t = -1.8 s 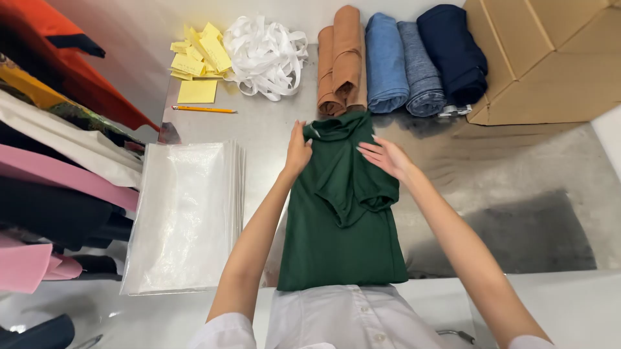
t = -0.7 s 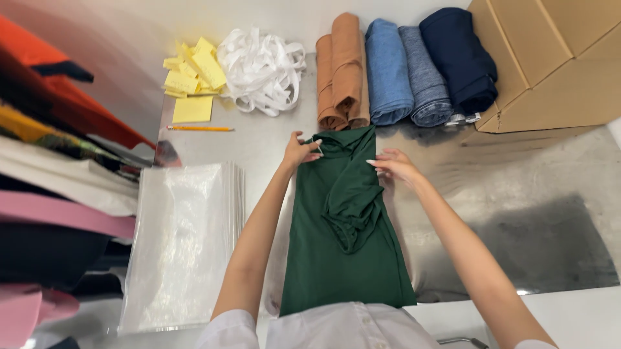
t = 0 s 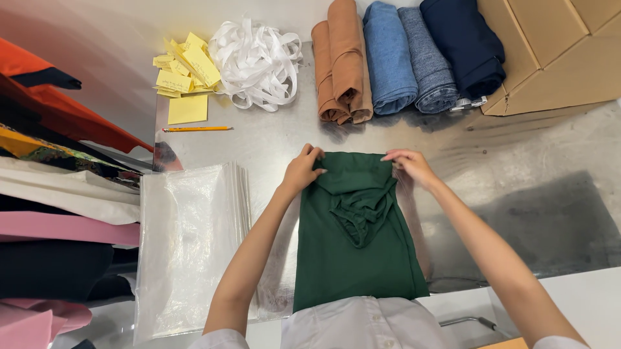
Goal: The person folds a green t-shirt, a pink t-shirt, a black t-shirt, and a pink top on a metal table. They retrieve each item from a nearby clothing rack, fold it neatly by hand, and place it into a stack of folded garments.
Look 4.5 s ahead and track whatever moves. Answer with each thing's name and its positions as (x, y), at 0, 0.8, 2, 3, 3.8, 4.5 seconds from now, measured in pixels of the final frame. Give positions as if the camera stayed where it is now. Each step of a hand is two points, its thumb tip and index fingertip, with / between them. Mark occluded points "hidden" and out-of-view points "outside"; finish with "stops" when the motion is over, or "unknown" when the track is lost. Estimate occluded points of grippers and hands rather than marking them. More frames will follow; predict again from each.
dark green t-shirt: (355, 231) (357, 233) (357, 226) (358, 218) stops
left hand: (325, 172)/(323, 158) (332, 179)/(340, 154) (311, 156)/(314, 154) (311, 157)/(318, 142) (326, 165)/(335, 145) (330, 172)/(332, 159)
right hand: (396, 159)/(383, 155) (382, 175)/(371, 162) (370, 161)/(367, 154) (369, 155)/(361, 141) (371, 163)/(369, 146) (372, 169)/(368, 154)

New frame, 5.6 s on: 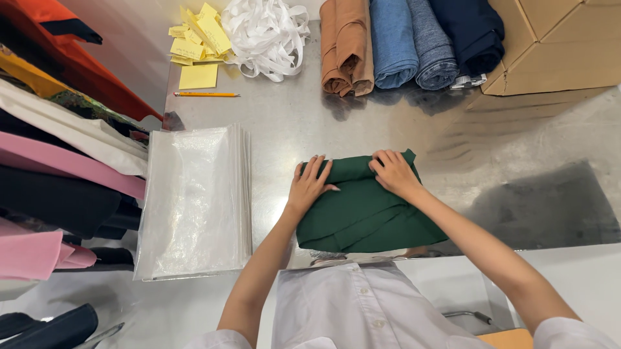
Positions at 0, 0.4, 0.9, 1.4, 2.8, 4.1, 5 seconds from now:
dark green t-shirt: (363, 206) (363, 203) (362, 210) (362, 209) (366, 186) (377, 26) (389, 31)
left hand: (338, 186)/(333, 161) (326, 168)/(325, 161) (338, 198)/(327, 190) (345, 196)/(338, 175) (364, 186)/(350, 190) (371, 27)/(364, 22) (262, 90)/(268, 85)
right hand: (377, 174)/(376, 168) (380, 176)/(380, 156) (381, 199)/(378, 184) (382, 199)/(385, 187) (375, 196)/(370, 188) (369, 34)/(383, 14) (403, 25)/(397, 13)

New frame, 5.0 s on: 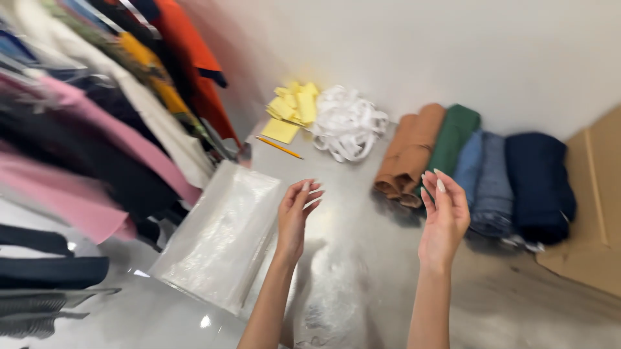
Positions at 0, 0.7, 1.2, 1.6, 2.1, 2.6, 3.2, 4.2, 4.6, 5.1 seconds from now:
light pink t-shirt: (58, 194) (58, 194) (58, 194) (58, 194) (38, 160) (62, 163) (63, 178) (150, 334) outside outside
left hand: (305, 185)/(313, 181) outside/(5, 266) outside outside outside (7, 153)/outside outside (25, 318)/(18, 321) outside outside
right hand: (440, 187)/(439, 175) (169, 250)/(169, 236) outside outside (14, 168)/(3, 149) (61, 187)/(56, 180) (47, 241)/(40, 234) (77, 322)/(89, 321) outside outside

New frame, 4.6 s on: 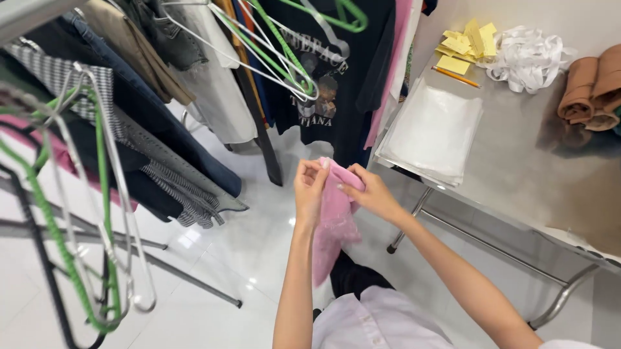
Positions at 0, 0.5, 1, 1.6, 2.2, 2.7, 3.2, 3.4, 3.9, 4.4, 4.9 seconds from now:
light pink t-shirt: (333, 213) (352, 239) (476, 331) outside outside outside outside outside outside outside outside
left hand: (326, 166)/(319, 173) (347, 197)/(334, 179) (552, 316)/(534, 267) outside outside (580, 319)/(568, 327) outside outside outside outside outside
right hand: (339, 189)/(343, 180) (349, 217)/(352, 221) (534, 308)/(539, 292) outside outside outside outside outside outside outside outside

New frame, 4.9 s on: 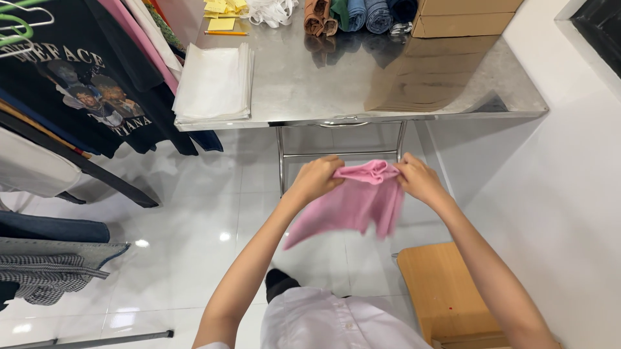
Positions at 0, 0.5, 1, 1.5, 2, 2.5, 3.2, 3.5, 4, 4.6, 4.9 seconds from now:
light pink t-shirt: (357, 199) (361, 163) (333, 95) (330, 88) (326, 79) (323, 87) (323, 81) (330, 76) (330, 68) (329, 86) (322, 78)
left hand: (342, 183)/(343, 173) (336, 148)/(335, 144) (317, 78)/(314, 78) (319, 50)/(318, 52) (311, 50)/(311, 44) (321, 55)/(320, 45) (319, 57)/(319, 49) (322, 62)/(319, 46) (320, 61)/(323, 53) (322, 74)/(321, 61) (321, 56)/(322, 52)
right hand: (398, 177)/(395, 177) (387, 132)/(386, 140) (359, 72)/(354, 74) (353, 50)/(356, 52) (349, 40)/(350, 40) (341, 66)/(339, 63) (334, 60)/(332, 46) (338, 61)/(337, 51) (337, 50)/(332, 43) (337, 67)/(331, 47) (336, 62)/(330, 50)

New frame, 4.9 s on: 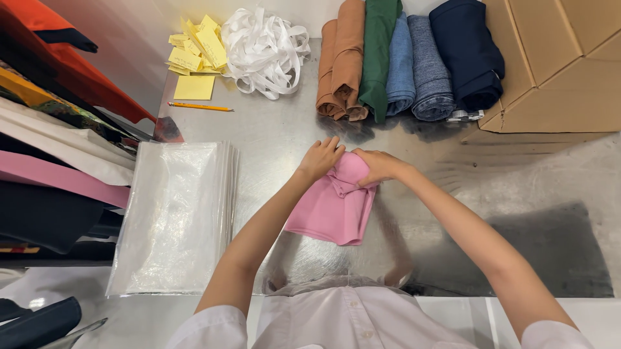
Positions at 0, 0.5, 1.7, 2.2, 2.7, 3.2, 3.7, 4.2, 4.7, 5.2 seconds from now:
light pink t-shirt: (335, 202) (337, 194) (331, 197) (330, 210) (375, 166) (457, 47) (480, 20) (492, 19) (494, 23) (494, 23)
left hand: (335, 156)/(336, 151) (332, 184)/(338, 151) (318, 213)/(327, 189) (319, 220)/(324, 196) (401, 177)/(366, 162) (468, 48)/(445, 59) (459, 46)/(452, 41) (437, 67)/(439, 65) (368, 96)/(378, 93) (169, 229)/(194, 217)
right hand: (358, 188)/(349, 155) (355, 177)/(346, 157) (341, 221)/(331, 181) (330, 226)/(339, 196) (374, 184)/(393, 163) (449, 72)/(481, 61) (476, 47)/(495, 26) (482, 51)/(502, 27) (609, 106)/(604, 90) (466, 265)/(431, 266)

